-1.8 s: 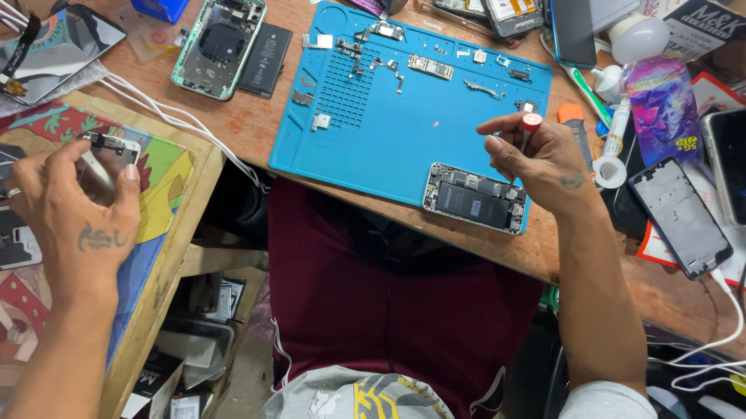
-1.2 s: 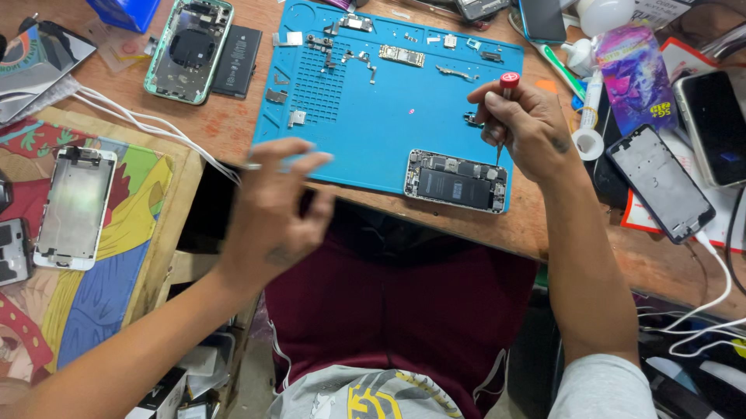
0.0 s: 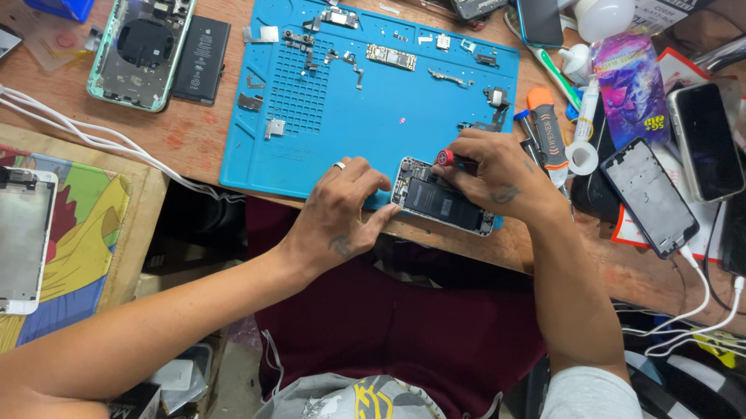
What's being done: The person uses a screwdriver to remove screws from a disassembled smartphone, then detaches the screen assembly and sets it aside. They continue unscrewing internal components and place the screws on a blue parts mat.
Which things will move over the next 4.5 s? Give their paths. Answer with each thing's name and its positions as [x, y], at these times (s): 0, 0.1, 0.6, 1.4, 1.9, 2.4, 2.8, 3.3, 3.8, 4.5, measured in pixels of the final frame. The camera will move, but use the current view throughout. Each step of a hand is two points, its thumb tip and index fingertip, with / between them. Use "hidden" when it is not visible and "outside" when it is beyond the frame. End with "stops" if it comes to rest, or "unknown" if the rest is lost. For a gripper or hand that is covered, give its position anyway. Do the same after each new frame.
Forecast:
opened smartphone body with battery: [443, 198] [440, 198] [426, 200] [423, 203] [418, 202] [415, 204] [411, 202] [413, 195] [408, 186] [402, 174]
red-capped precision screwdriver: [444, 163] [446, 163] [442, 167] [433, 163] [446, 156] [440, 160] [446, 154] [441, 151] [489, 143] [467, 177]
left hand: [395, 210]/[382, 193] [393, 202]/[380, 192] [380, 181]/[369, 176] [418, 259]/[407, 233] [406, 265]/[399, 232] [408, 269]/[406, 230] [390, 262]/[399, 217] [403, 260]/[396, 209] [402, 253]/[390, 202] [386, 235]/[386, 197]
right hand: [439, 172]/[440, 160] [441, 170]/[439, 159] [432, 167]/[431, 133] [438, 168]/[412, 142] [435, 158]/[428, 144] [440, 165]/[420, 138] [442, 159]/[431, 145] [435, 154]/[427, 134] [486, 121]/[465, 138] [442, 181]/[481, 133]

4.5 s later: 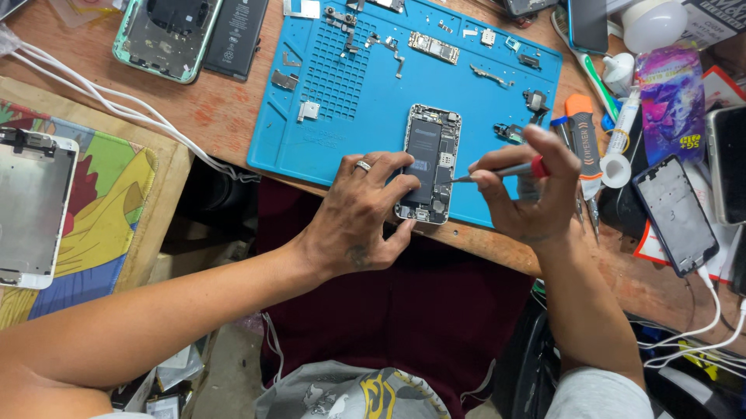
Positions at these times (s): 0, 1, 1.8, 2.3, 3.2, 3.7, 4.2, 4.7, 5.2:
red-capped precision screwdriver: [504, 173] [485, 179] [482, 181] [477, 187] [484, 182] stops
right hand: [475, 175]/[528, 129] [462, 176]/[499, 142] [458, 180]/[492, 146] [440, 187]/[476, 162] [447, 178]/[482, 155] [451, 179]/[485, 152] [458, 180]/[487, 151] [456, 176]/[488, 150] [475, 179]/[498, 142]

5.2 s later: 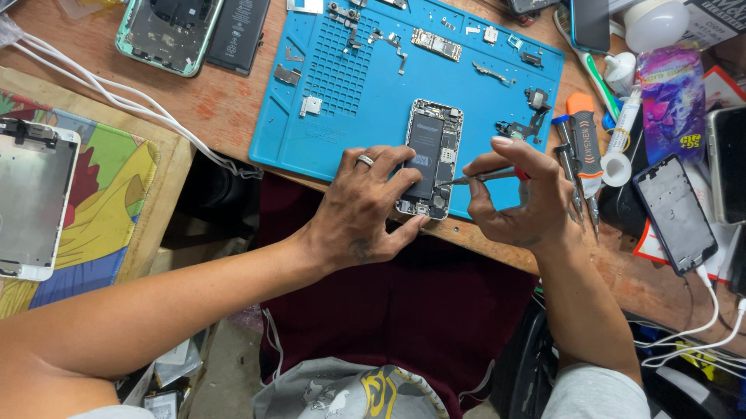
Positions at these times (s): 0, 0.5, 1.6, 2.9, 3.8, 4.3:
red-capped precision screwdriver: [487, 176] [493, 180] [503, 162] [443, 176] [431, 180] [433, 173]
left hand: [420, 223]/[412, 179] [421, 202]/[413, 180] [279, 119]/[270, 114] [377, 209]/[381, 197] [371, 209]/[376, 196] [371, 210]/[376, 195]
right hand: [478, 176]/[501, 138] [474, 182]/[516, 146] [484, 162]/[535, 126] [442, 193]/[441, 170] [428, 191]/[434, 174] [424, 189]/[441, 173]

